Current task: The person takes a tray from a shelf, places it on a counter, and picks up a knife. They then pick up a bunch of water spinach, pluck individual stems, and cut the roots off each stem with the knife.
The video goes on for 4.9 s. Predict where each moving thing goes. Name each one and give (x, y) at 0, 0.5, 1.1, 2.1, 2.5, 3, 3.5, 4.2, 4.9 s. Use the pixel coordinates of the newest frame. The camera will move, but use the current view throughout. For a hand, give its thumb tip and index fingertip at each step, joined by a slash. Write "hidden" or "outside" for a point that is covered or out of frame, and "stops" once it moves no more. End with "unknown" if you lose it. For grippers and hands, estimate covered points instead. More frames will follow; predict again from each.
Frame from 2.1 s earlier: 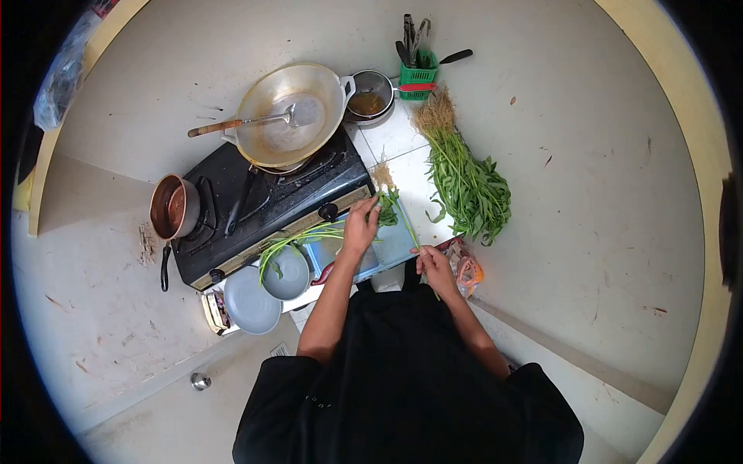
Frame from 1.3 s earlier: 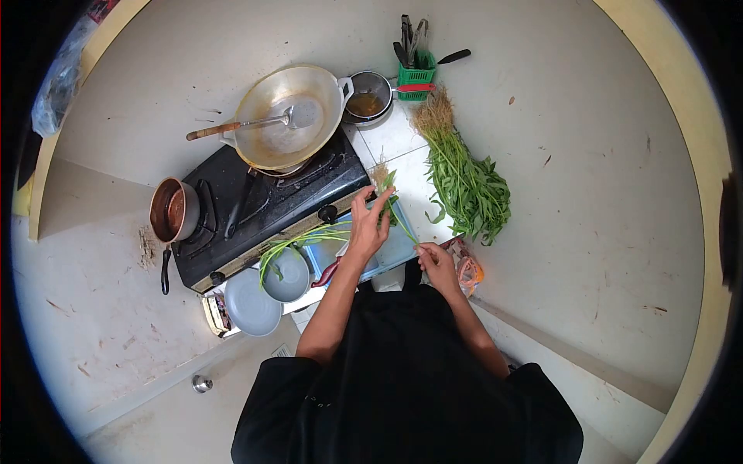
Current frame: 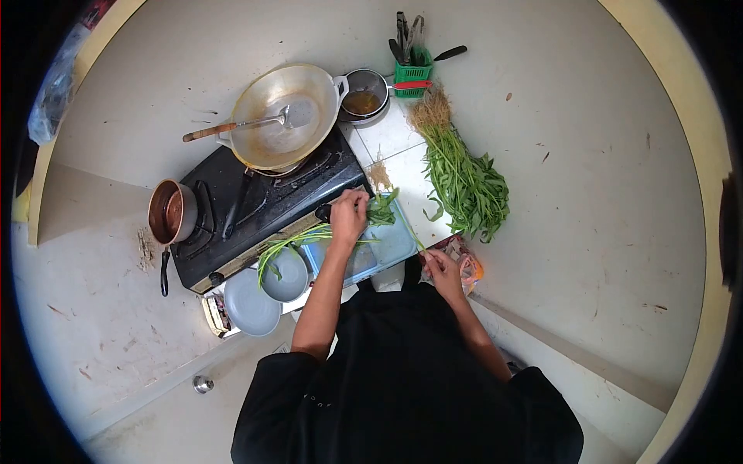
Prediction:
single water spinach stem: (407, 226) (408, 221) (403, 224) (414, 223) (412, 224) (403, 230) (434, 222) (362, 223) (328, 239)
left hand: (364, 195)/(364, 192) (373, 208)/(380, 188) (379, 206)/(378, 204) (384, 207)/(380, 185) (386, 206)/(388, 201) (376, 203)/(377, 200) (374, 199)/(375, 192) (383, 238)/(389, 236) (299, 239)/(305, 241)
right hand: (426, 253)/(421, 252) (427, 246)/(421, 245) (423, 247)/(418, 246) (438, 250)/(429, 252) (436, 251)/(428, 253) (429, 256)/(421, 260) (449, 252)/(441, 254) (395, 243)/(393, 241) (362, 244)/(363, 236)

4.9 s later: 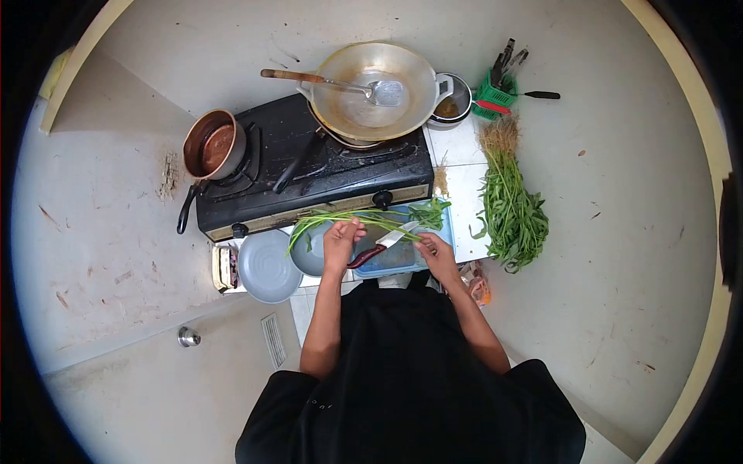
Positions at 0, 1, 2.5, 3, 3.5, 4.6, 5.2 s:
single water spinach stem: (384, 226) (314, 234) (321, 235) (334, 232) (343, 216) hidden hidden
left hand: (356, 217)/(359, 221) (289, 226)/(297, 233) (311, 226)/(319, 226) (324, 222)/(325, 219) (334, 215)/(325, 213) (318, 212)/(314, 211) (316, 215)/(312, 212)
right hand: (416, 242)/(417, 233) (383, 223)/(381, 217) (377, 227)/(378, 225) (376, 216)/(371, 206) (389, 214)/(386, 207) (388, 224)/(386, 214) (409, 221)/(395, 206)

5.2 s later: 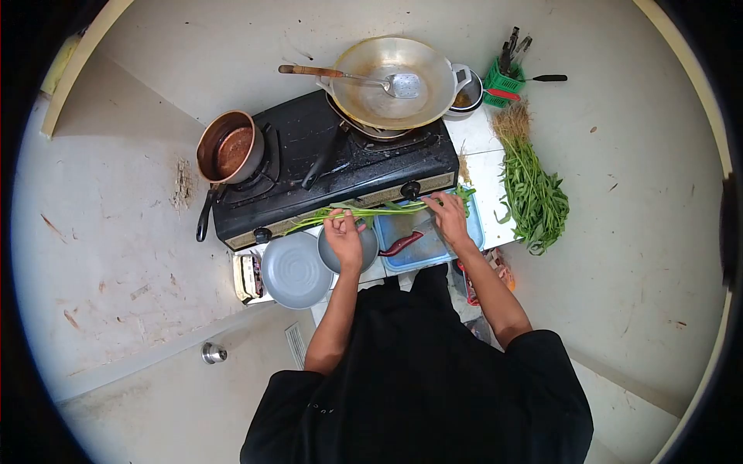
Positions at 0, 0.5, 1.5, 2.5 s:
small bunch of trimmed water spinach stems: (360, 212) (363, 219) (370, 214) (379, 210)
leafy water spinach stem: (381, 210) (398, 186) (375, 212) (387, 217)
left hand: (347, 209)/(342, 207) (364, 217)/(342, 212) (372, 222)/(366, 216) (355, 210)/(362, 209)
right hand: (441, 208)/(426, 195) (443, 195)/(437, 185) (442, 223)/(432, 218) (440, 240)/(439, 217)

